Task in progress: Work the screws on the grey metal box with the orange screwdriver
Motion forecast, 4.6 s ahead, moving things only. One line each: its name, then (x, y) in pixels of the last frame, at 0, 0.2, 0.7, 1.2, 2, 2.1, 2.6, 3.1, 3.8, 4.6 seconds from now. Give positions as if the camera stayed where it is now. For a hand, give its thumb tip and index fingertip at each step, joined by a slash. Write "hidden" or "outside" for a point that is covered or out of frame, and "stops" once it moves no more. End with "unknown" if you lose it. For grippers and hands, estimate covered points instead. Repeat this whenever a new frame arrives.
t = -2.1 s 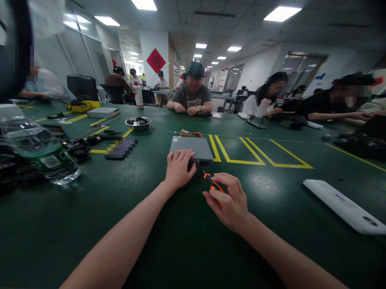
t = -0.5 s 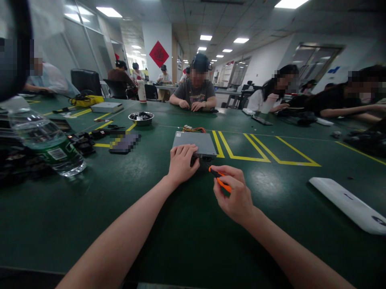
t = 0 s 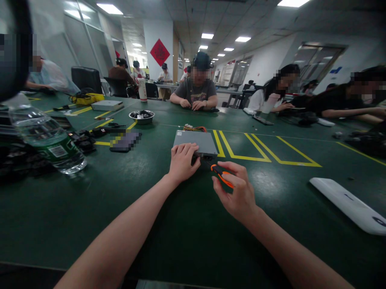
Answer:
orange and black screwdriver: (216, 171) (216, 170) (218, 169) (217, 168) (218, 167) (217, 167) (214, 170) (217, 171) (231, 172) (223, 176)
right hand: (218, 180)/(219, 177) (220, 178)/(218, 174) (221, 177)/(224, 170) (219, 176)/(220, 170) (220, 175)/(222, 167) (220, 174)/(221, 169) (217, 180)/(212, 177) (219, 183)/(216, 182) (234, 181)/(235, 180) (222, 192)/(217, 190)

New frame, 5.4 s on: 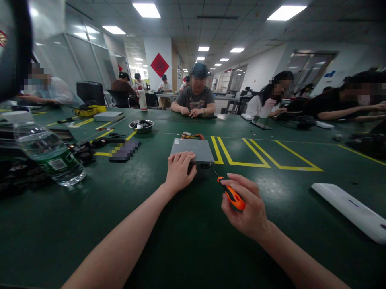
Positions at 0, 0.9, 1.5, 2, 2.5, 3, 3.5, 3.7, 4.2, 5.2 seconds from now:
right hand: (225, 196)/(227, 185) (230, 189)/(232, 181) (229, 189)/(231, 184) (228, 189)/(231, 183) (229, 189)/(234, 182) (228, 190)/(230, 182) (227, 191)/(227, 183) (226, 191)/(227, 185) (226, 192)/(225, 184) (233, 185)/(236, 179)

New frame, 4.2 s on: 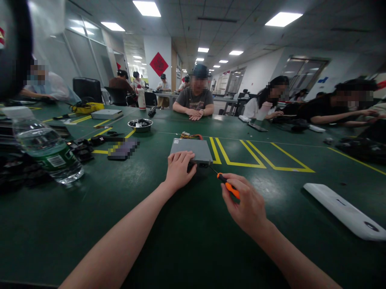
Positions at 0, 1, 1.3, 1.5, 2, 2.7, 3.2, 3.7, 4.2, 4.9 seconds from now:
orange and black screwdriver: (222, 178) (225, 179) (219, 182) (224, 179) (221, 182) (218, 185) (220, 183) (220, 183) (212, 183) (210, 181)
right hand: (224, 190)/(224, 183) (231, 184)/(234, 178) (225, 195)/(217, 194) (223, 190)/(227, 180) (221, 192)/(224, 186) (218, 195)/(216, 189) (218, 193)/(219, 186) (220, 193)/(218, 186) (214, 197)/(211, 190) (216, 194)/(209, 189)

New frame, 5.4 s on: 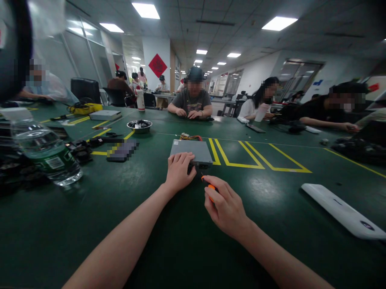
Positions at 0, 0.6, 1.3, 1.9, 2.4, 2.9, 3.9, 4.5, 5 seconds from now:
orange and black screwdriver: (206, 182) (208, 181) (209, 179) (210, 182) (212, 179) (207, 177) (208, 185) (207, 187) (222, 190)
right hand: (209, 197)/(204, 192) (212, 194)/(205, 192) (212, 193)/(209, 189) (211, 193)/(212, 186) (214, 187)/(214, 182) (211, 186)/(208, 183) (202, 197)/(207, 187) (214, 201)/(208, 202) (228, 198)/(223, 199)

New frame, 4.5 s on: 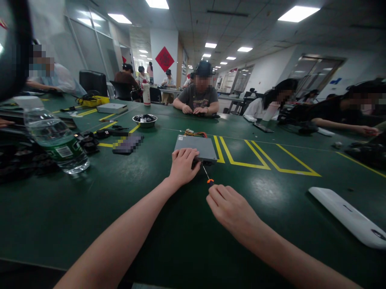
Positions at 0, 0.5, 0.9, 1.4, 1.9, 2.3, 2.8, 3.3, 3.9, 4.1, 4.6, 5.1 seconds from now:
orange and black screwdriver: (211, 184) (226, 188) (229, 185) (230, 183) (226, 181) (225, 182) (227, 180) (222, 182) (226, 182) stops
left hand: (199, 163)/(200, 155) (198, 163)/(200, 155) (193, 159)/(197, 161) (191, 158)/(195, 161) (197, 160)/(201, 153) (197, 160)/(201, 154) (198, 161)/(200, 154) stops
right hand: (218, 198)/(211, 199) (232, 196)/(227, 196) (235, 195)/(230, 193) (236, 191)/(236, 186) (233, 194)/(223, 189) (228, 196)/(224, 194) (231, 194)/(227, 191) (225, 199)/(218, 195) (229, 195)/(228, 189) (224, 200)/(219, 198) (229, 188)/(236, 181) (224, 196)/(226, 191)

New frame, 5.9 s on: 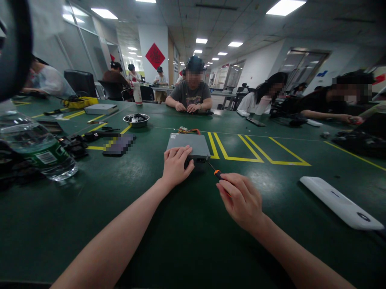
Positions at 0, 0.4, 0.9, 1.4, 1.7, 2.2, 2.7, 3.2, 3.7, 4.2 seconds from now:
right hand: (221, 188)/(217, 186) (216, 191)/(215, 189) (219, 191)/(219, 186) (218, 194)/(216, 194) (224, 186)/(227, 178) (218, 191)/(219, 184) (227, 190)/(223, 190) (221, 193)/(216, 182) (218, 192)/(221, 182) (217, 194)/(218, 189)

